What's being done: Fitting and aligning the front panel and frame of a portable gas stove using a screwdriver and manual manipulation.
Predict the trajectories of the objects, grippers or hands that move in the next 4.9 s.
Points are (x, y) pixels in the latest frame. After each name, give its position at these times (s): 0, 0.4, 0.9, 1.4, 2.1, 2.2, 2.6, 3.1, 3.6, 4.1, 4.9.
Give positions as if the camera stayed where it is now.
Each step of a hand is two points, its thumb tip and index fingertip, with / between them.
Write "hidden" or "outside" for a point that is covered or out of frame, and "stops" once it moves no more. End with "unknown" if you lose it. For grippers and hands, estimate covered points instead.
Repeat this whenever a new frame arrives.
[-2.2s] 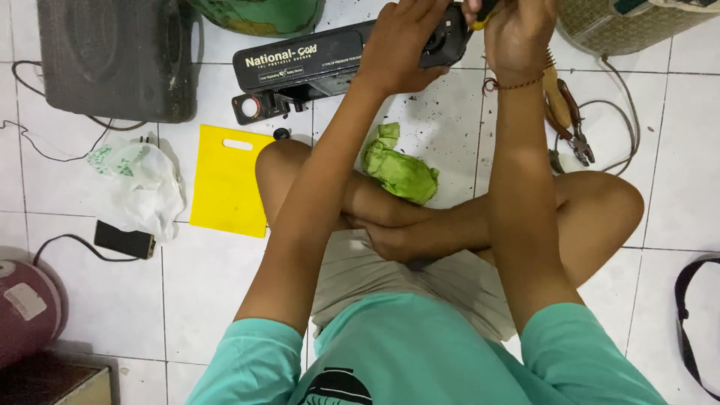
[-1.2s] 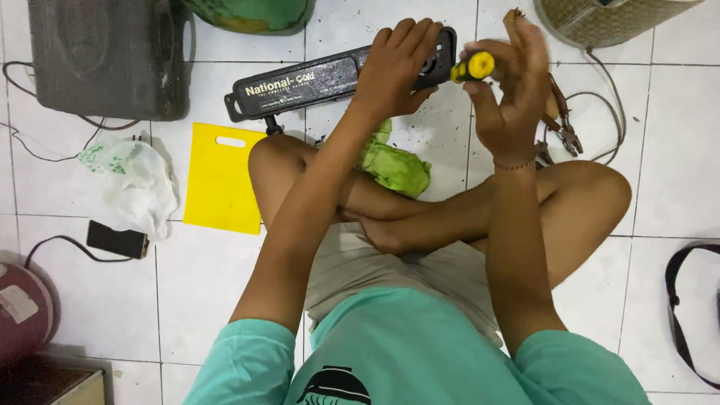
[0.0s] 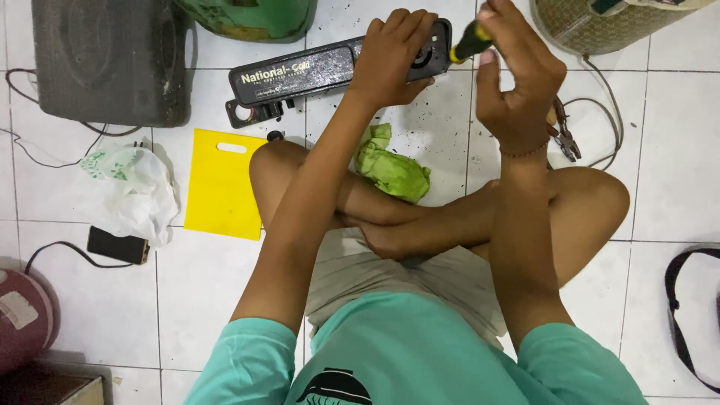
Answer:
yellow and black screwdriver: (470, 43) (476, 40) (493, 41) (434, 154) (431, 161) stops
left hand: (425, 80)/(434, 11) (424, 80)/(433, 12) (424, 78)/(433, 11) (425, 72)/(434, 7) (429, 70)/(433, 7) (426, 71)/(435, 8) (426, 71)/(435, 8) (426, 73)/(435, 7) (429, 74)/(450, 9) (435, 77)/(441, 8) (446, 69)/(443, 5)
right hand: (486, 54)/(482, 17) (461, 52)/(484, 20) (492, 34)/outside (430, 131)/(440, 131) (444, 62)/(448, 61) (446, 63)/(449, 63) (448, 62)/(452, 65) (450, 65)/(450, 59) (460, 60)/(457, 45) (459, 59)/(449, 48) (455, 60)/(454, 43)

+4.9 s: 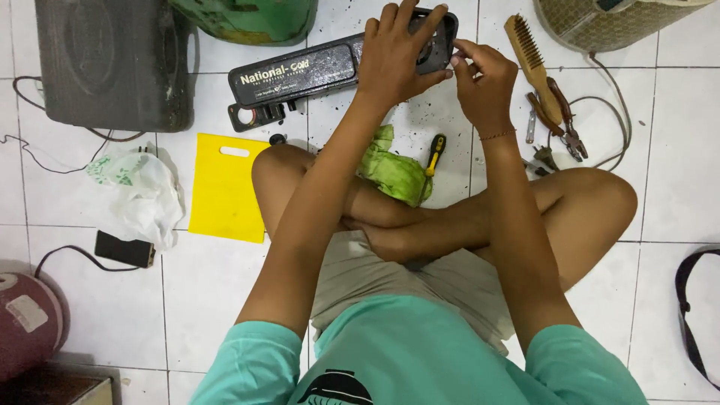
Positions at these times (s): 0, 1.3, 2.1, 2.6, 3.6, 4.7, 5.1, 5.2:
left hand: (448, 69)/(443, 5) (433, 70)/outside (440, 60)/(434, 20) (456, 41)/(449, 40) (447, 54)/(448, 35) (448, 41)/(450, 23) stops
right hand: (456, 60)/(454, 43) (476, 56)/(470, 45) (472, 39)/(467, 34) (467, 11)/outside (478, 13)/(481, 3) (485, 15)/(485, 1) (484, 12)/(480, 0) (480, 13)/(478, 1)

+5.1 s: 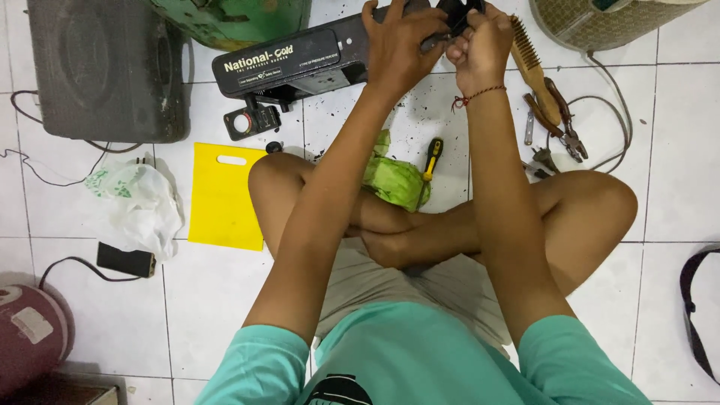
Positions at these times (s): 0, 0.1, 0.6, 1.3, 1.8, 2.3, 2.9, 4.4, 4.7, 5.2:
left hand: (444, 42)/(446, 27) (444, 42)/(446, 26) (440, 39)/(446, 20) (439, 39)/(444, 22) (445, 38)/(443, 26) (445, 41)/(439, 29) (444, 41)/(443, 25) (437, 57)/(437, 42) stops
right hand: (477, 13)/(473, 2) (473, 14)/(471, 3) (452, 26)/(463, 8) (449, 32)/(459, 11) (454, 39)/(455, 12) (449, 45)/(447, 29) (446, 44)/(445, 35) (441, 53)/(441, 48) stops

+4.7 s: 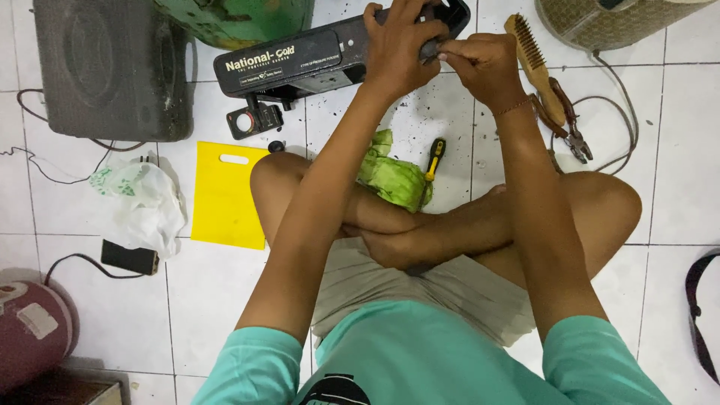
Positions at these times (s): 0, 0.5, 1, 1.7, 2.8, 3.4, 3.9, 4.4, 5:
left hand: (436, 59)/(441, 42) (432, 58)/(437, 44) (434, 58)/(438, 43) (438, 59)/(438, 43) (444, 55)/outside stops
right hand: (442, 56)/(441, 50) (442, 56)/(440, 48) (464, 50)/(471, 46) (452, 104)/(451, 121) (451, 44)/(447, 39) (461, 42)/(457, 43) (456, 36)/(460, 40) (456, 37)/(455, 34) (468, 34)/(471, 38)

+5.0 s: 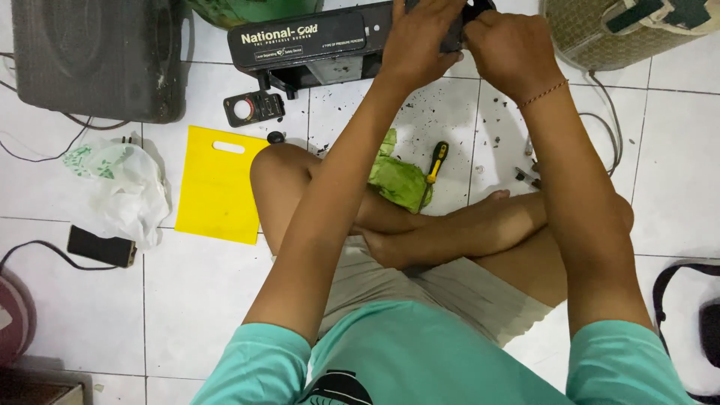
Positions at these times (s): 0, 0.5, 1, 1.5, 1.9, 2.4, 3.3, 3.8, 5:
yellow and black screwdriver: (435, 168) (435, 168) (435, 168) (435, 168) (436, 171) (553, 39) (528, 32) (526, 33) hidden
left hand: (452, 53)/outside (456, 52)/outside (456, 50)/outside (459, 55)/outside (456, 53)/(462, 2) (454, 56)/(464, 5) (455, 54)/(463, 3) (454, 54)/(461, 6) (461, 53)/(467, 9)
right hand: (480, 38)/(482, 42) (474, 42)/(472, 44) (474, 43)/(471, 44) (464, 55)/(459, 24) (424, 160)/(440, 170) (537, 41)/(595, 6) (508, 34)/(552, 6) (505, 32)/(550, 5) unknown

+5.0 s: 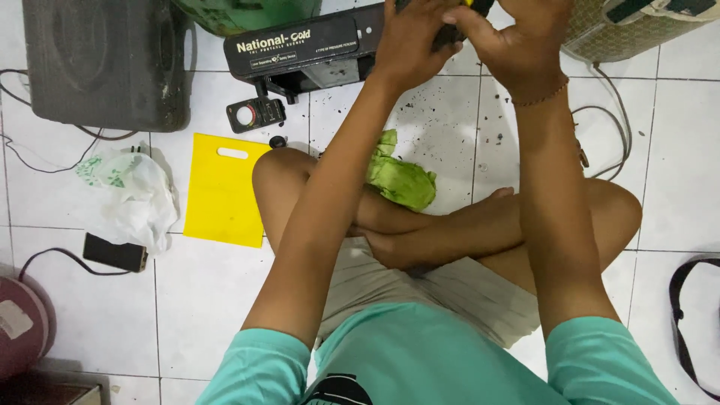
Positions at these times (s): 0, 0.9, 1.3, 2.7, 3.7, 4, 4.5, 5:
black National-Gold portable gas stove: (353, 46) (357, 66) (355, 58) (351, 57) (351, 53) (353, 56) (350, 53) (350, 49)
yellow and black screwdriver: hidden (465, 61) (482, 72) (484, 60) (479, 55) (480, 51) (481, 46) (470, 43)
left hand: (458, 44)/outside (432, 94)/(463, 30) (422, 68)/(458, 22) (420, 78)/(457, 19) (419, 74)/(454, 18) (416, 74)/(455, 21) (417, 74)/(454, 16) (416, 68)/(454, 13)

